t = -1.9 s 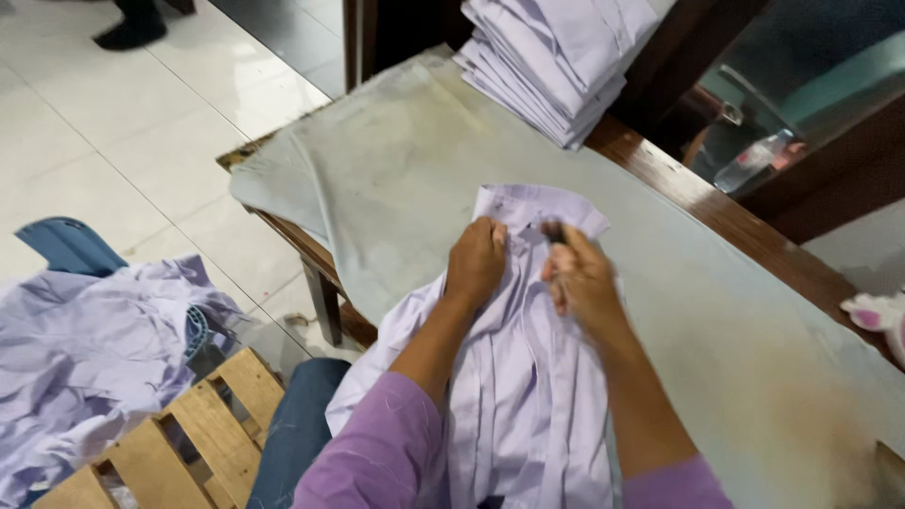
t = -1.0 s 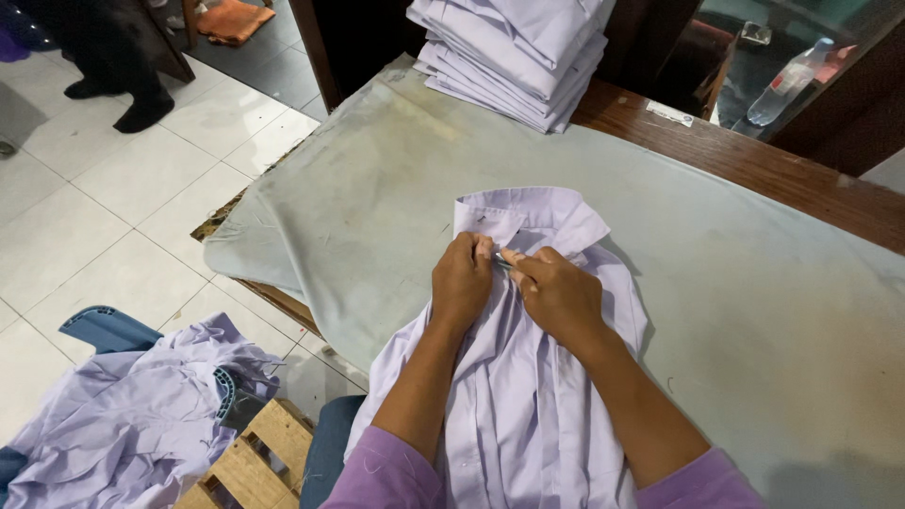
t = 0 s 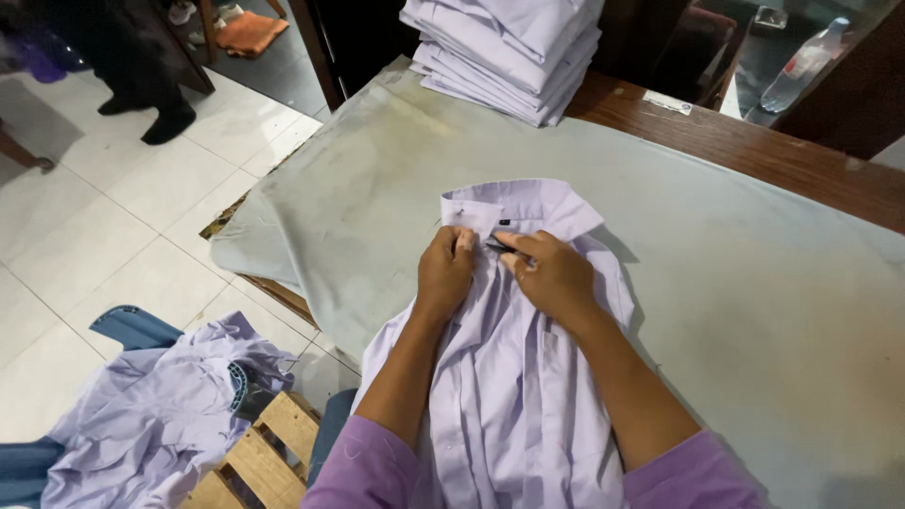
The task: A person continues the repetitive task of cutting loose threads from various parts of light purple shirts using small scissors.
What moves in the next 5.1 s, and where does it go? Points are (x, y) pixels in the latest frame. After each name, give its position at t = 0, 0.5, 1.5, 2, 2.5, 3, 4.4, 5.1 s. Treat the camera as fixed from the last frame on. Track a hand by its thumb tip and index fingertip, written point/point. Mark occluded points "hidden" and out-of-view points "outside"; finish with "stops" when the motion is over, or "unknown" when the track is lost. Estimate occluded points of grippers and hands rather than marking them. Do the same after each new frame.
light purple collared shirt: (498, 353) (499, 354) (497, 357) (498, 356) (501, 354) (498, 355) (492, 376) (502, 355)
small thread scissors: (503, 249) (507, 254) (494, 254) (497, 251) (496, 247) (497, 245) (732, 260) (789, 372)
left hand: (467, 237)/(473, 239) (469, 236)/(474, 239) (469, 243)/(477, 243) (470, 244)/(478, 246) (471, 240)/(477, 240) (461, 236)/(468, 238) (344, 320)/(342, 289) (470, 211)/(449, 174)
right hand: (505, 260)/(499, 241) (510, 261)/(508, 247) (502, 264)/(500, 253) (501, 258)/(499, 245) (504, 257)/(504, 249) (503, 252)/(499, 244) (725, 269)/(724, 247) (568, 252)/(596, 242)

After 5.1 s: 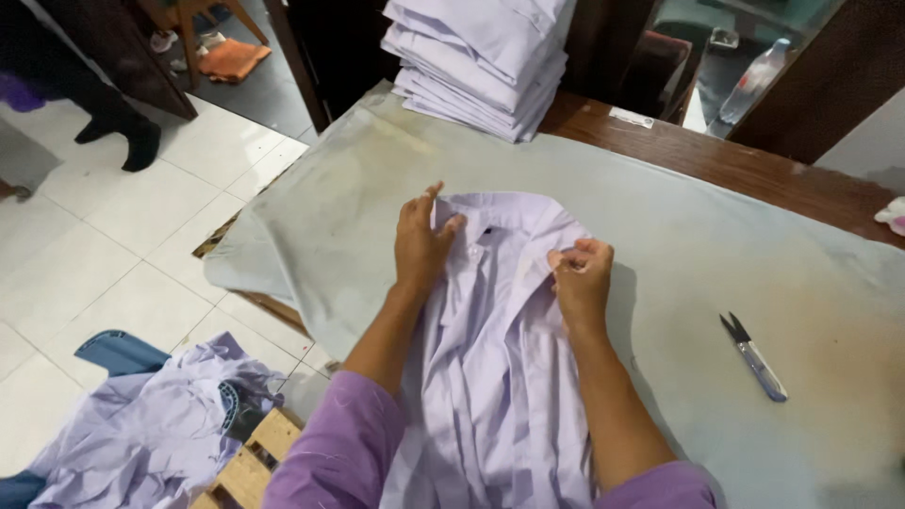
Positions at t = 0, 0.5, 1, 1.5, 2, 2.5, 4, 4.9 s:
light purple collared shirt: (495, 353) (494, 346) (509, 359) (497, 367) (493, 372) (506, 366) (486, 388) (486, 369)
small thread scissors: (754, 358) (754, 358) (754, 358) (754, 358) (754, 358) (754, 358) (574, 315) (549, 321)
left hand: (460, 218)/(439, 184) (395, 201)/(372, 185) (522, 270)/(523, 267) (516, 277)/(517, 276) (518, 286)/(535, 260) (531, 269)/(527, 269) (513, 263)/(522, 262) (519, 274)/(524, 272)
right hand: (553, 254)/(579, 245) (598, 248)/(617, 236) (539, 261)/(545, 268) (532, 278)/(534, 281) (537, 262)/(537, 268) (549, 279)/(557, 283) (571, 330)/(560, 294) (546, 291)/(523, 310)

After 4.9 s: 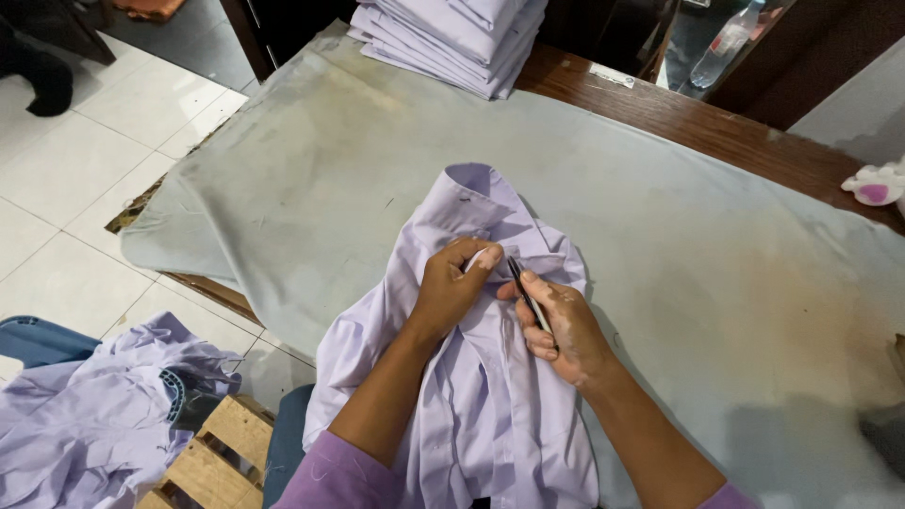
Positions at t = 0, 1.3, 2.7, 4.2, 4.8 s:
small thread scissors: (532, 303) (533, 298) (727, 324) stops
left hand: (498, 251)/(502, 249) (501, 254)/(508, 254) (450, 248)/(457, 234) (458, 232)/(460, 239) (465, 237)/(445, 234)
right hand: (527, 270)/(502, 290) (525, 272)/(507, 295) (492, 240)/(498, 231) (471, 246)/(468, 240) (467, 251)/(466, 247)

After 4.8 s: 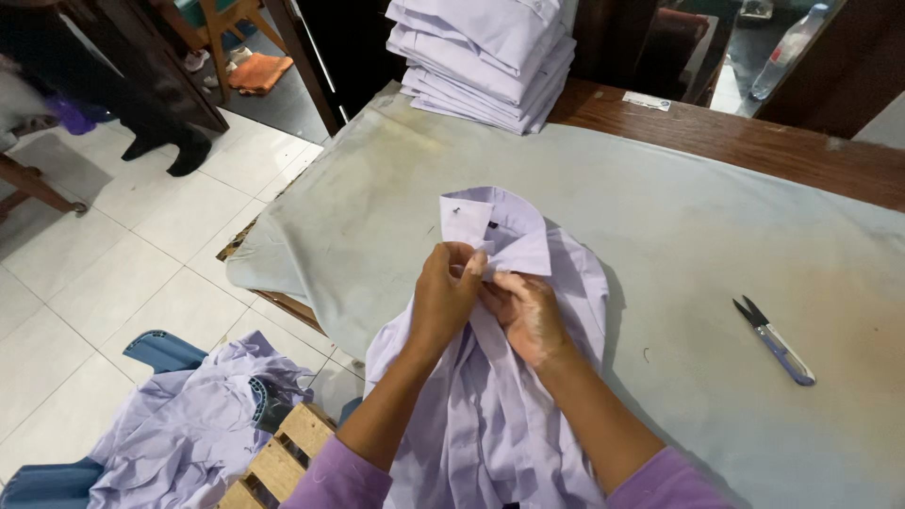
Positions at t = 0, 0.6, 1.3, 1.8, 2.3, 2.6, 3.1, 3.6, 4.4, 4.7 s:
left hand: (487, 258)/(472, 255) (487, 270)/(483, 281) (502, 263)/(495, 261) (494, 260)/(490, 255) (494, 259)/(495, 256) (497, 257)/(491, 259) (492, 272)/(490, 276) (501, 272)/(501, 276) (489, 281)/(491, 275) (497, 290)/(489, 274)
right hand: (495, 271)/(494, 268) (502, 273)/(510, 280) (535, 271)/(537, 276) (533, 258)/(541, 259) (524, 266)/(534, 263) (518, 267)/(524, 271) (509, 270)/(516, 274) (510, 277)/(514, 277) (492, 285)/(505, 261) (499, 283)/(506, 271)

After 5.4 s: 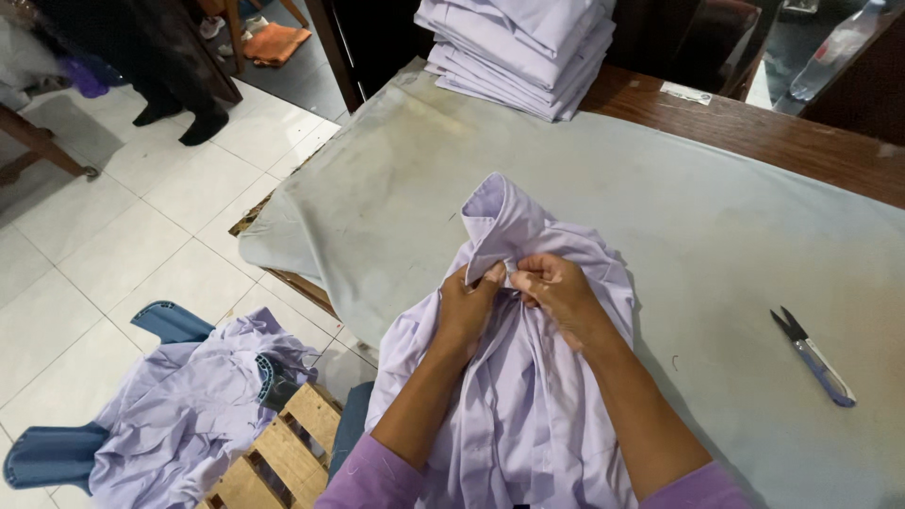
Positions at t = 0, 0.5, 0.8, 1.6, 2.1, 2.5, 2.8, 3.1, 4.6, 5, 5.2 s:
light purple collared shirt: (512, 365) (509, 366) (511, 373) (463, 422) (462, 434) (471, 409) (479, 420) (506, 408) (485, 351) (412, 468) (497, 494)
left hand: (502, 268)/(502, 267) (498, 271)/(500, 269) (503, 272)/(506, 275) (472, 334)/(485, 336) (484, 356)/(472, 340) (560, 385)/(565, 368) (538, 336)/(552, 301) (578, 294)/(572, 296) (312, 325)/(331, 331) (106, 333)/(138, 360) (132, 313)/(247, 322)
right hand: (511, 275)/(518, 267) (510, 280)/(511, 267) (505, 298)/(509, 281) (491, 334)/(490, 342) (486, 345)/(485, 344) (579, 326)/(620, 266) (613, 316)/(614, 272) (616, 323)/(613, 313) (567, 274)/(561, 264) (807, 373)/(818, 326) outside

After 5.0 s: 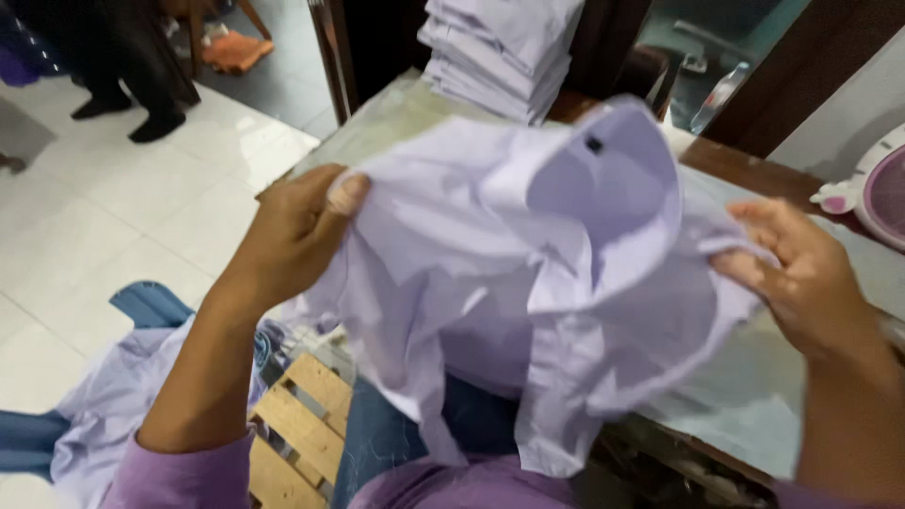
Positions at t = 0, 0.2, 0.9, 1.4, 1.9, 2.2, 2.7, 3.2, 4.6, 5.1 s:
light purple collared shirt: (516, 283) (566, 297) (516, 264) (525, 278) (513, 295) (514, 290) (511, 290) (513, 300) (519, 295) (522, 289)
left hand: (358, 174)/(340, 212) (442, 130)/(457, 163) (457, 285)/(463, 262) (418, 318)/(380, 291) (500, 245)/(506, 226) (497, 247)/(499, 227) (503, 239)/(504, 216) (504, 237)/(507, 217) (504, 222)/(501, 223) (509, 216)/(509, 214)
right hand: (722, 251)/(727, 225) (832, 238)/(847, 184) (594, 323)/(587, 301) (662, 364)/(682, 364) (531, 237)/(535, 212) (533, 218)/(540, 215) (515, 188)/(516, 193) (522, 189)/(532, 189) (508, 228)/(510, 226) (517, 217)/(515, 217)

